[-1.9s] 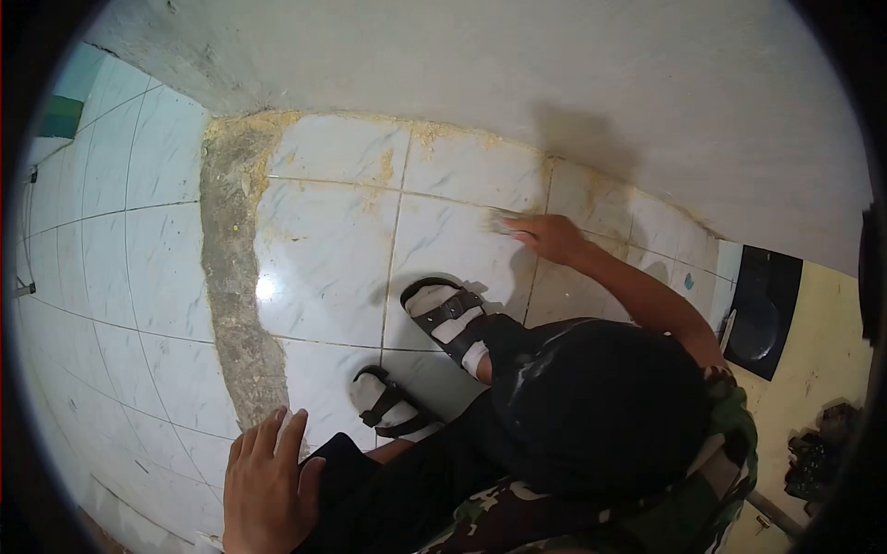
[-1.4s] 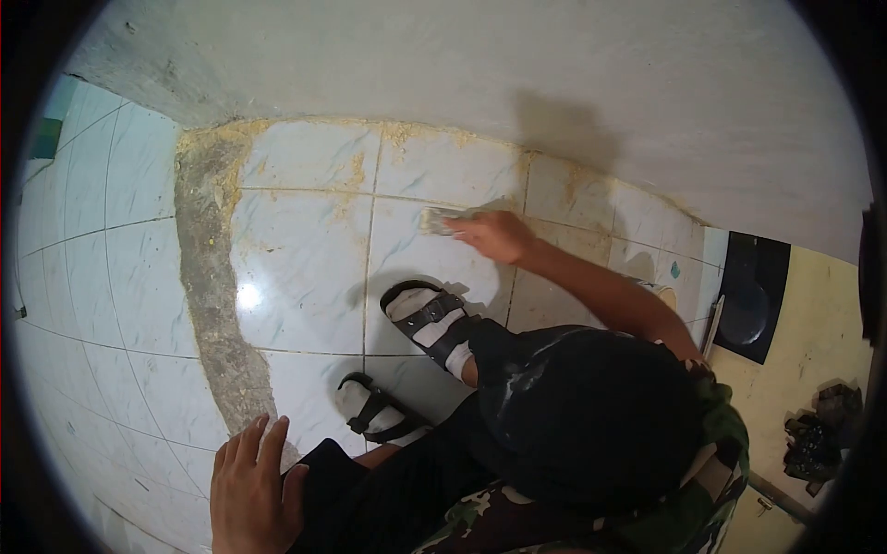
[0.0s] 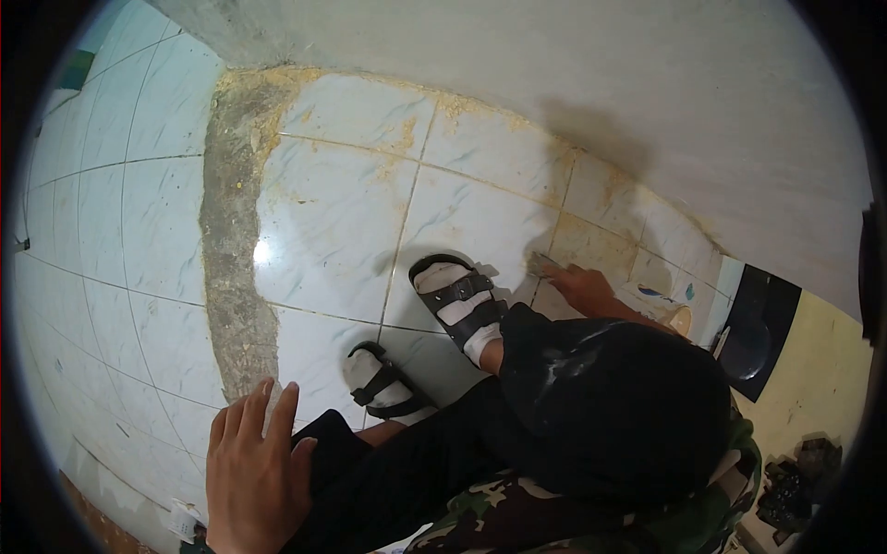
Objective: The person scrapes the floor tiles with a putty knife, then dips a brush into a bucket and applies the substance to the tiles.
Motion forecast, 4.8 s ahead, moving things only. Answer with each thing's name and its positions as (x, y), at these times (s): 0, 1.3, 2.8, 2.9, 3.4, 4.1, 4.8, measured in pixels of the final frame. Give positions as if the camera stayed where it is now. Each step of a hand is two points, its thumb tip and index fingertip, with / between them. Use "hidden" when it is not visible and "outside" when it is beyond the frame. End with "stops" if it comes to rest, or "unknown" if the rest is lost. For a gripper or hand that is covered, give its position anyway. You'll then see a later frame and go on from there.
metal putty knife with dark handle: (549, 270) (549, 303) (536, 286) (546, 253) (587, 260) (601, 313) (607, 311)
left hand: (298, 449)/(288, 393) (532, 459)/(524, 434) (548, 440)/(551, 406) (557, 436)/(562, 402) (555, 426)/(563, 391) (557, 415)/(566, 379) (551, 423)/(555, 385)
right hand: (549, 285)/(539, 266) (547, 321)/(545, 303) (536, 300)/(536, 281) (542, 266)/(543, 247) (582, 269)/(586, 255) (594, 322)/(600, 310) (601, 320)/(605, 311)

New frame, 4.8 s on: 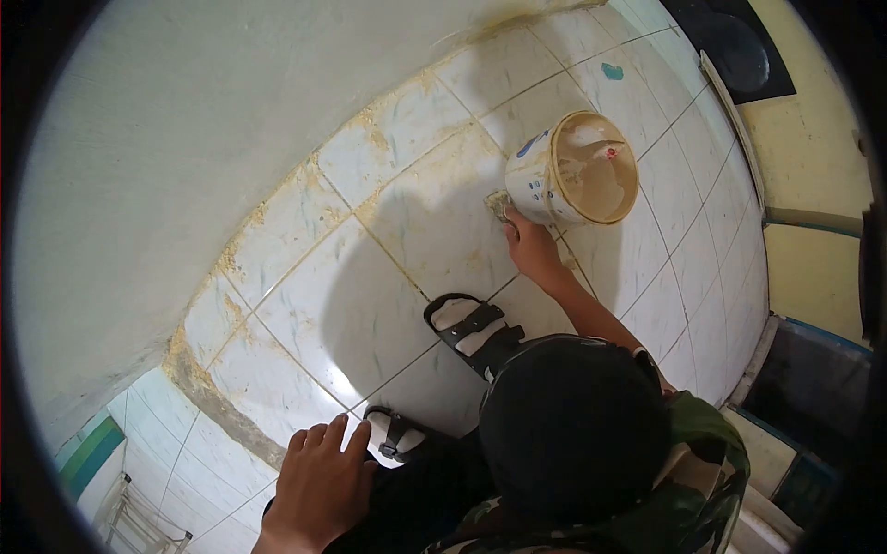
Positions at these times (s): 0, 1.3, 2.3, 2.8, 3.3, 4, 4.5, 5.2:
metal putty knife with dark handle: (507, 215) (495, 222) (470, 230) (448, 247) (461, 212) (494, 192) (507, 234) (466, 187)
left hand: (372, 469)/(365, 428) (371, 461)/(359, 419) (369, 472)/(357, 427) (365, 468)/(354, 428) (361, 455)/(353, 414) (356, 451)/(345, 409) (339, 447)/(331, 408) (343, 450)/(332, 410)
right hand: (508, 230)/(509, 214) (498, 239)/(494, 223) (471, 243)/(472, 232) (455, 265)/(448, 249) (465, 226)/(464, 209) (495, 206)/(494, 193) (507, 249)/(507, 231) (467, 202)/(464, 184)

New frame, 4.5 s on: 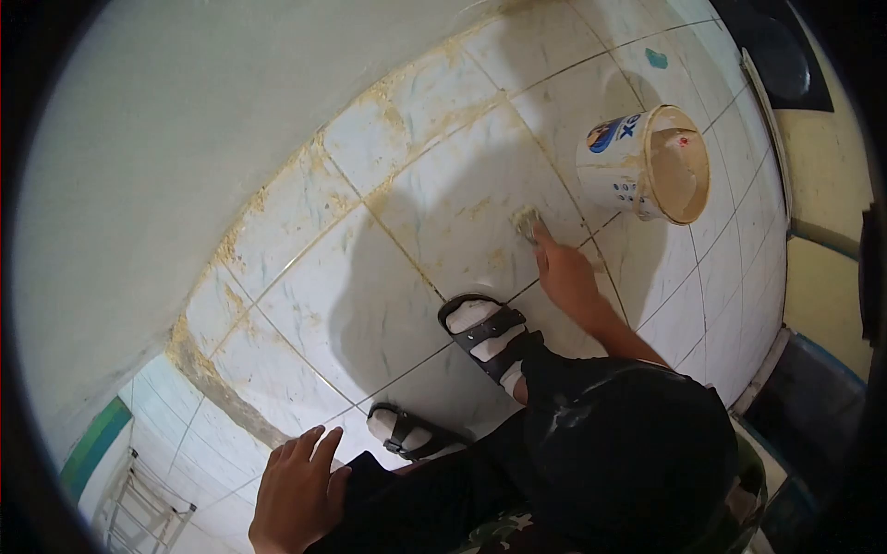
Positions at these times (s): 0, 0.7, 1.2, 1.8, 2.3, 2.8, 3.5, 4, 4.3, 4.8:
metal putty knife with dark handle: (536, 234) (495, 176) (458, 157) (581, 284) (522, 234) (442, 230) (285, 362) (246, 368) (269, 357) (269, 332)
left hand: (343, 474)/(334, 433) (346, 479)/(335, 438) (346, 484)/(338, 443) (338, 477)/(336, 436) (344, 478)/(333, 438) (421, 530)/(407, 501) (375, 515)/(367, 493) (374, 520)/(377, 491) (381, 505)/(379, 481) (355, 524)/(351, 507)
right hand: (536, 252)/(537, 231) (494, 195)/(492, 173) (453, 176)/(450, 155) (583, 302)/(585, 278) (524, 256)/(517, 233) (443, 262)/(424, 243) (285, 386)/(273, 377) (247, 392)/(239, 382) (269, 387)/(262, 373) (265, 363)/(260, 352)

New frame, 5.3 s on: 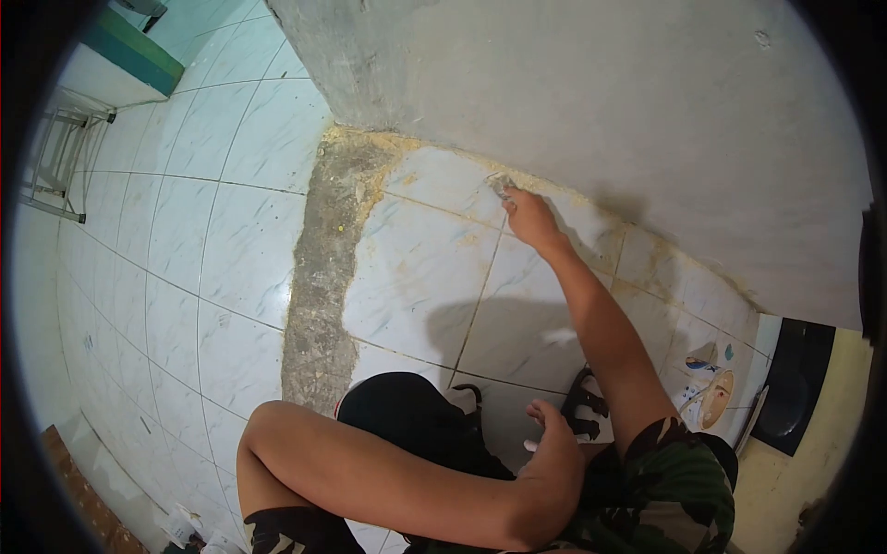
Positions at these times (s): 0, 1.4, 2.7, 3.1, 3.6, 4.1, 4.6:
metal putty knife with dark handle: (507, 193) (566, 368) stops
white plastic paint bucket: (704, 388) (704, 388) (695, 352) (696, 353) (698, 350) (696, 352) (701, 347)
wide white paintbrush: (711, 389) (711, 389) (705, 337) (686, 323) (692, 325) (700, 343) (694, 335)
left hand: (525, 474)/(534, 446) (584, 459)/(584, 440) (685, 375)/(678, 351) (684, 377)/(679, 352) (687, 362)/(685, 344) (681, 360)/(690, 347) (689, 347)/(695, 335)
right hand: (505, 200)/(506, 187) (674, 377)/(675, 368) (720, 361)/(725, 350) (700, 352)/(701, 349) (706, 349)/(706, 345) (713, 358)/(713, 355) (707, 358)/(706, 354)

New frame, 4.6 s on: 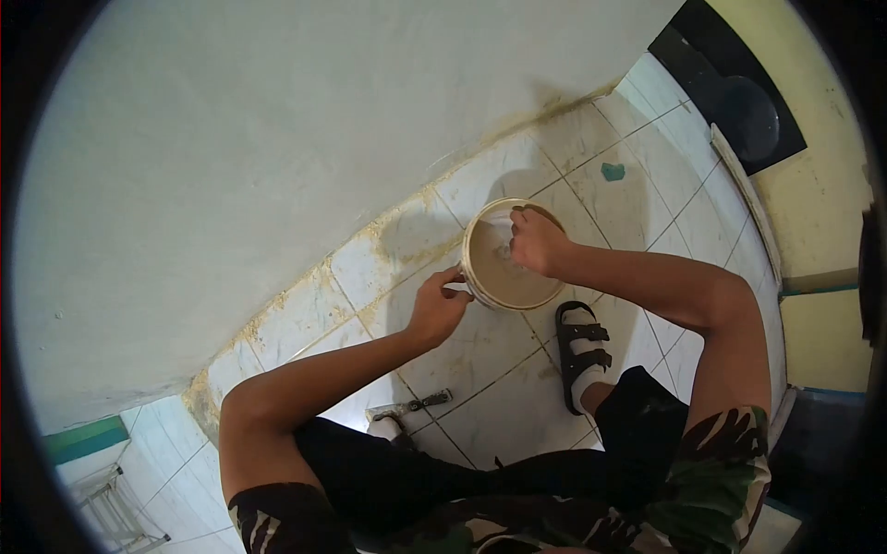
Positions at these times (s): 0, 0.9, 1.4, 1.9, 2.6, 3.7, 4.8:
metal putty knife with dark handle: (410, 406) (410, 406) (410, 406) (410, 406) (410, 406) (377, 366) (352, 349)
white plastic paint bucket: (513, 255) (493, 273) stops
wide white paintbrush: (509, 241) (545, 235) (530, 249) (525, 251) (527, 241) (517, 243) (528, 237)
left hand: (466, 297)/(469, 270) (441, 315)/(432, 309) (552, 417)/(544, 406) (531, 407)/(524, 394) (537, 398)/(523, 373) (381, 378)/(384, 361) (540, 399)/(527, 384)
right hand: (532, 256)/(530, 252) (563, 231)/(547, 226) (568, 241)/(553, 231) (569, 248)/(556, 235) (570, 239)/(562, 227) (560, 237)/(550, 226) (571, 237)/(567, 225)

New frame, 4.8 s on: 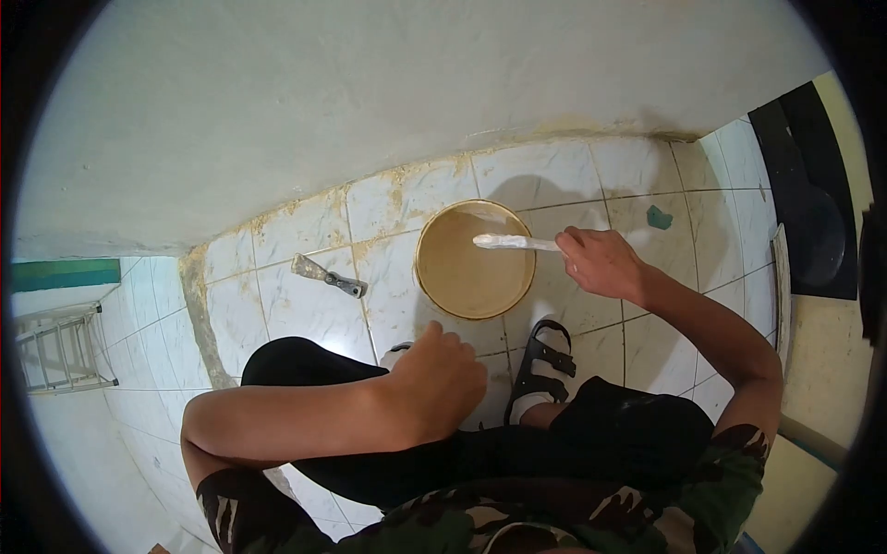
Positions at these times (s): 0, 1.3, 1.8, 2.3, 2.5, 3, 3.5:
wide white paintbrush: (523, 242) (522, 263) (524, 245) (525, 243) (524, 215) (526, 176) (496, 184)
left hand: (447, 400)/(444, 380) (437, 391)/(431, 366) (429, 386)/(432, 368) (437, 394)/(432, 366) (439, 395)/(433, 368) (439, 371)/(435, 347) (428, 377)/(427, 350)
right hand: (569, 262)/(569, 248) (562, 268)/(567, 256) (562, 256)/(569, 243) (565, 255)/(569, 243) (559, 240)/(567, 231) (529, 198)/(530, 206) (504, 206)/(510, 209)

